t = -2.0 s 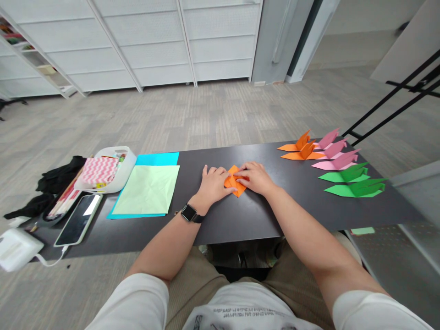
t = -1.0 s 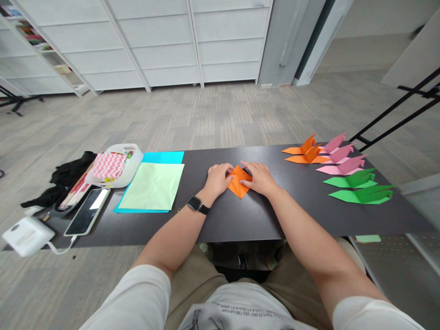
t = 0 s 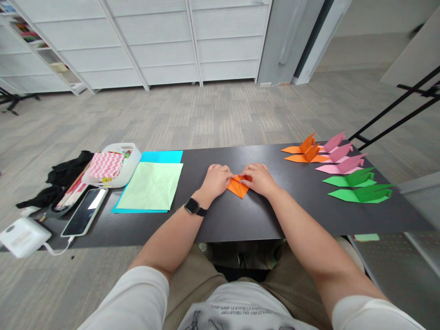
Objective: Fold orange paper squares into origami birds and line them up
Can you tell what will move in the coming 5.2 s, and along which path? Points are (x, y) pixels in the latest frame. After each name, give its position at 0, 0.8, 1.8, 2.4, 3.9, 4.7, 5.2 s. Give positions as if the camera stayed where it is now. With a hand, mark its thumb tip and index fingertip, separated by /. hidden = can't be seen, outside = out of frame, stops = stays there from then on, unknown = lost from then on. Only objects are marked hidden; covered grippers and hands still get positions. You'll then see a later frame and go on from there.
left hand: (229, 178)/(236, 179) (238, 179)/(237, 180) (227, 175)/(227, 176) (235, 182)/(233, 181) (236, 178)/(235, 172) (230, 180)/(231, 178) (237, 189)/(239, 186)
right hand: (241, 180)/(239, 177) (252, 173)/(246, 173) (243, 177)/(241, 174) (244, 177)/(246, 177) (248, 177)/(242, 175) stops

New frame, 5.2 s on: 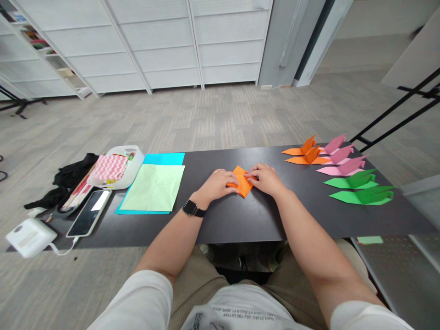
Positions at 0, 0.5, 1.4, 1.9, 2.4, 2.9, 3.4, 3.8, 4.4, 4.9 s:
partly folded orange paper: (241, 182) (242, 182) (238, 183) (241, 183) (242, 181) (245, 183) (240, 182) (234, 175) (236, 171) (235, 170)
left hand: (238, 191)/(240, 188) (233, 177)/(235, 179) (229, 175)/(230, 172) (230, 178)/(232, 175) (232, 174)/(232, 175) (234, 176)/(240, 174) (231, 174)/(230, 175) (221, 170)/(219, 163) (224, 173)/(226, 169) (229, 179)/(228, 181)
right hand: (249, 179)/(245, 177) (250, 172)/(246, 177) (248, 174)/(242, 172) (247, 176)/(249, 180) (250, 174)/(249, 177) (251, 174)/(249, 177) (250, 171)/(247, 162) (248, 173)/(243, 173) (245, 179)/(239, 179) (242, 185)/(237, 179)

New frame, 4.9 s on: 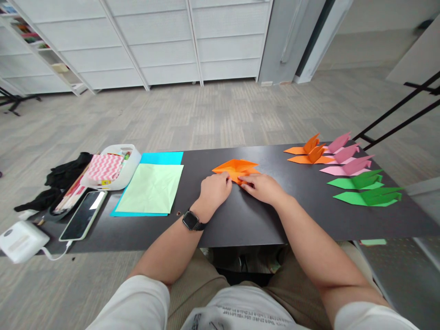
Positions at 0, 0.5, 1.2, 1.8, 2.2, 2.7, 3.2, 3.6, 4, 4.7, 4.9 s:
partly folded orange paper: (236, 171) (237, 169) (239, 171) (239, 170) (240, 171) (240, 171) (236, 177) (235, 176) (238, 178) (245, 182) (244, 182)
left hand: (230, 180)/(228, 181) (239, 188)/(240, 184) (238, 189)/(241, 186) (242, 193)/(242, 184) (229, 186)/(228, 178) (216, 173)/(211, 174) (212, 165)/(214, 165) (224, 175)/(225, 174) (226, 177)/(228, 177) (235, 188)/(240, 190) (236, 189)/(240, 191)
right hand: (243, 185)/(238, 180) (242, 186)/(237, 183) (263, 173)/(263, 179) (244, 181)/(244, 187) (243, 180)/(250, 190) (243, 180)/(248, 190) (246, 184)/(247, 186) (245, 180)/(242, 179) (247, 177)/(241, 177) (250, 174)/(240, 176) (249, 173)/(240, 175)

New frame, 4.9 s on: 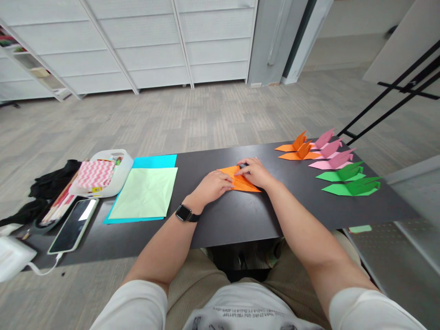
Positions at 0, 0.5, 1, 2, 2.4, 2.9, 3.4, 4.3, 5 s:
partly folded orange paper: (239, 181) (230, 171) (230, 172) (232, 172) (231, 173) (229, 174) (232, 177) (231, 182) (232, 170)
left hand: (231, 188)/(234, 190) (231, 188)/(234, 181) (230, 188)/(233, 182) (234, 190)/(237, 184) (229, 185)/(229, 182) (214, 180)/(212, 178) (225, 180)/(228, 177) (226, 172)/(228, 174) (219, 164)/(212, 154)
right hand: (243, 172)/(234, 174) (241, 178)/(234, 177) (245, 175)/(241, 175) (241, 177)/(237, 180) (239, 180)/(237, 185) (239, 180)/(237, 184) (239, 185)/(234, 186) (243, 173)/(239, 175) (244, 173)/(244, 172)

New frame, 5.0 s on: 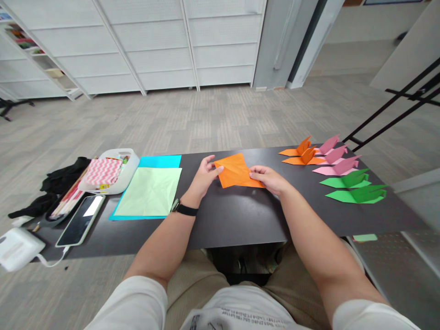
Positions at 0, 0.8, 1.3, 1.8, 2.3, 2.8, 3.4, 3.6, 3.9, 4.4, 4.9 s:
left hand: (223, 166)/(216, 156) (222, 177)/(222, 170) (233, 187)/(230, 180) (231, 187)/(231, 190) (233, 186)/(237, 188) (236, 190)/(239, 188) (238, 190)/(241, 186) (238, 190)/(241, 186) (238, 189)/(242, 181) stops
right hand: (247, 176)/(247, 175) (237, 189)/(232, 180) (245, 181)/(238, 180) (248, 179)/(244, 179) (247, 180)/(245, 180) (246, 177)/(246, 177) (245, 176)/(244, 174) (248, 174)/(248, 171) (248, 172)/(247, 172) (244, 181)/(245, 176) (241, 191)/(241, 176)

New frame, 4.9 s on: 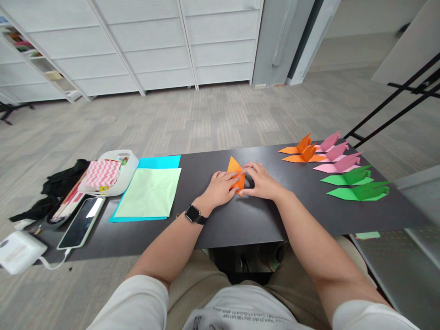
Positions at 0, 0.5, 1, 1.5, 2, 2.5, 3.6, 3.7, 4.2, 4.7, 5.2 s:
left hand: (237, 187)/(242, 180) (229, 179)/(232, 173) (225, 179)/(230, 177) (228, 181)/(232, 178) (229, 182)/(228, 180) (229, 182)/(228, 178) (235, 196)/(230, 180) (232, 186)/(230, 177) (228, 180)/(230, 177) (228, 180)/(231, 174) (227, 183)/(233, 184)
right hand: (241, 190)/(241, 175) (242, 182)/(239, 176) (245, 180)/(242, 174) (246, 182)/(242, 176) (242, 185)/(239, 183) (241, 186)/(237, 183) (242, 184)/(235, 179) (242, 185)/(234, 181) (240, 184)/(236, 173) (240, 179)/(239, 178) (243, 182)/(239, 182)

